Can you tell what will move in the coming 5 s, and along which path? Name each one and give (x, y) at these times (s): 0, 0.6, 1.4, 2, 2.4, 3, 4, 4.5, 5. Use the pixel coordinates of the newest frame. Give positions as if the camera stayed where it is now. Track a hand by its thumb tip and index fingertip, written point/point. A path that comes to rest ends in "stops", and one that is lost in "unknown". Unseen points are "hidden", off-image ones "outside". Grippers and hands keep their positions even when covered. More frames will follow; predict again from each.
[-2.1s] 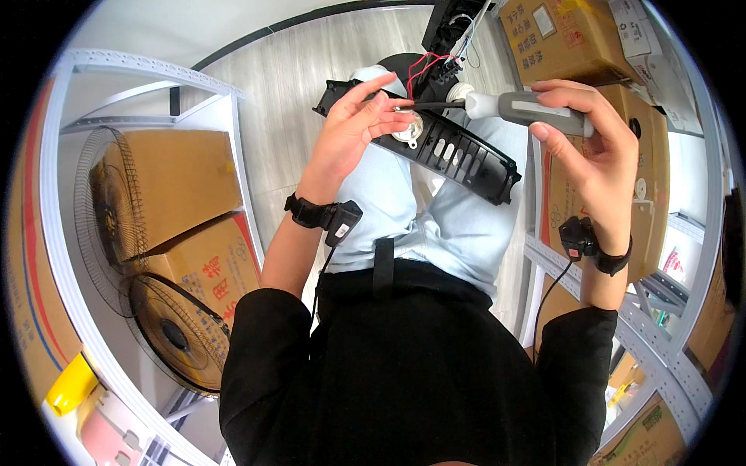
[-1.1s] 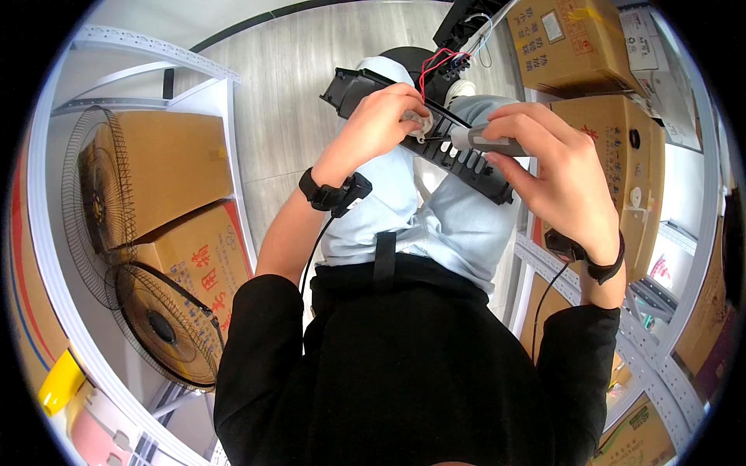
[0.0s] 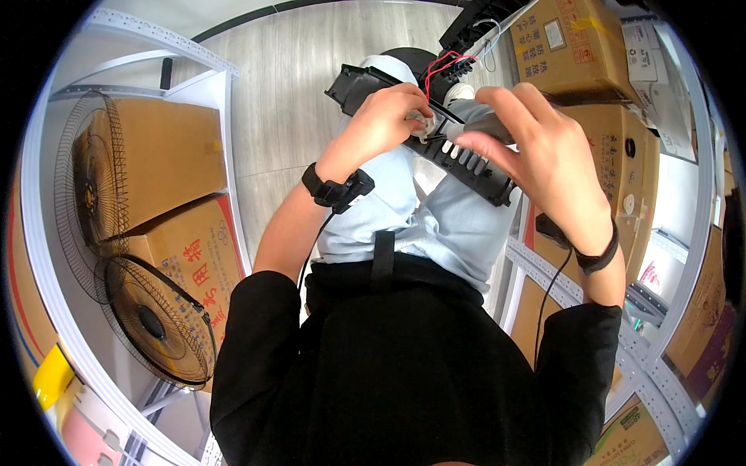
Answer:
gray and white screwdriver: (469, 133) (467, 136) (464, 139) (470, 135) (464, 132) (465, 132) (500, 121) (402, 90) (392, 111)
left hand: (420, 125)/(427, 115) (421, 124)/(426, 114) (422, 124)/(430, 100) (421, 126)/(429, 103) (422, 125)/(429, 103) (421, 125)/(428, 103) (471, 141)/(475, 109) (402, 109)/(390, 87) (402, 118)/(389, 104)
right hand: (488, 146)/(484, 108) (487, 149)/(472, 110) (496, 163)/(482, 125) (489, 155)/(479, 123) (486, 157)/(472, 126) (475, 151)/(473, 113) (527, 138)/(528, 102) (489, 86)/(486, 61) (469, 82)/(458, 68)

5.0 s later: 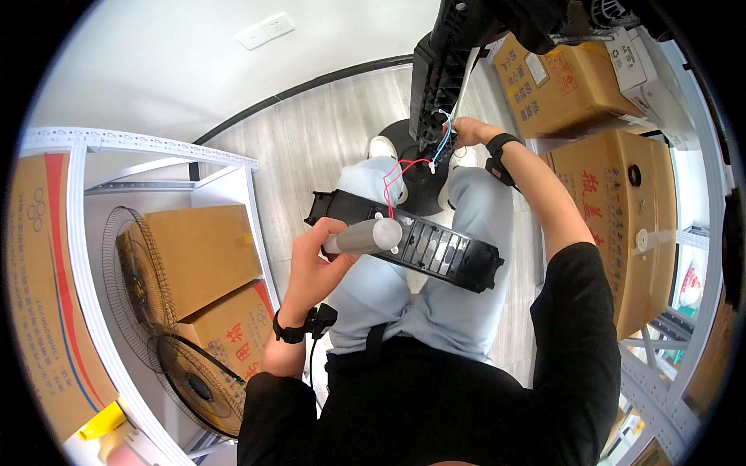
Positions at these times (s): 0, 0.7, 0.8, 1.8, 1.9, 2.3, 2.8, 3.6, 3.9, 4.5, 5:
gray and white screwdriver: (352, 241) (365, 195) (375, 189) (378, 186) (379, 187) (384, 192) (393, 196) (381, 197) (392, 202) (377, 211) (359, 213)
push-button switch assembly: hidden (462, 176) (452, 179) (442, 206) (442, 206) (446, 206) (443, 208) (445, 213) (452, 207) (430, 232) (397, 225)
left hand: (362, 246)/(349, 235) (410, 216)/(391, 199) (422, 213)/(403, 183) (424, 207)/(397, 193) (423, 209)/(397, 197) (427, 216)/(401, 199) (431, 218)/(410, 191) (417, 220)/(398, 212) (421, 224)/(406, 219) (412, 239)/(394, 226) (403, 235)/(378, 225)
right hand: (457, 152)/(445, 138) (483, 158)/(474, 166) (483, 168)/(471, 174) (461, 231)/(459, 200) (459, 232)/(459, 201) (462, 229)/(466, 196) (459, 233)/(467, 197) (471, 239)/(475, 201) (475, 225)/(476, 198) (443, 231)/(448, 210) (435, 248)/(444, 228)

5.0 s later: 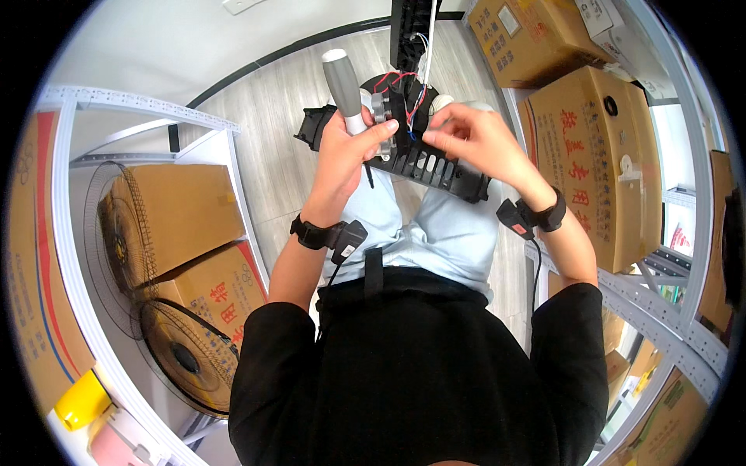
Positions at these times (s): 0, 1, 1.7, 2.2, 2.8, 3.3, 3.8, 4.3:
gray and white screwdriver: (350, 107) (343, 120) (359, 120) (362, 116) (409, 136) (398, 130) (461, 126) (487, 131)
push-button switch assembly: (387, 123) (437, 156) (431, 160) stops
left hand: (394, 126)/(369, 121) (379, 126)/(362, 124) (390, 131)/(381, 128) (383, 127)/(384, 123) (368, 145)/(367, 109) (332, 146)/(329, 121) (352, 125)/(352, 115) (371, 114)/(377, 105)
right hand: (427, 137)/(434, 124) (461, 166)/(463, 145) (453, 177)/(451, 163) (462, 169)/(463, 150) (425, 144)/(434, 123) (412, 130)/(419, 115) (497, 123)/(493, 113) (524, 133)/(519, 126)

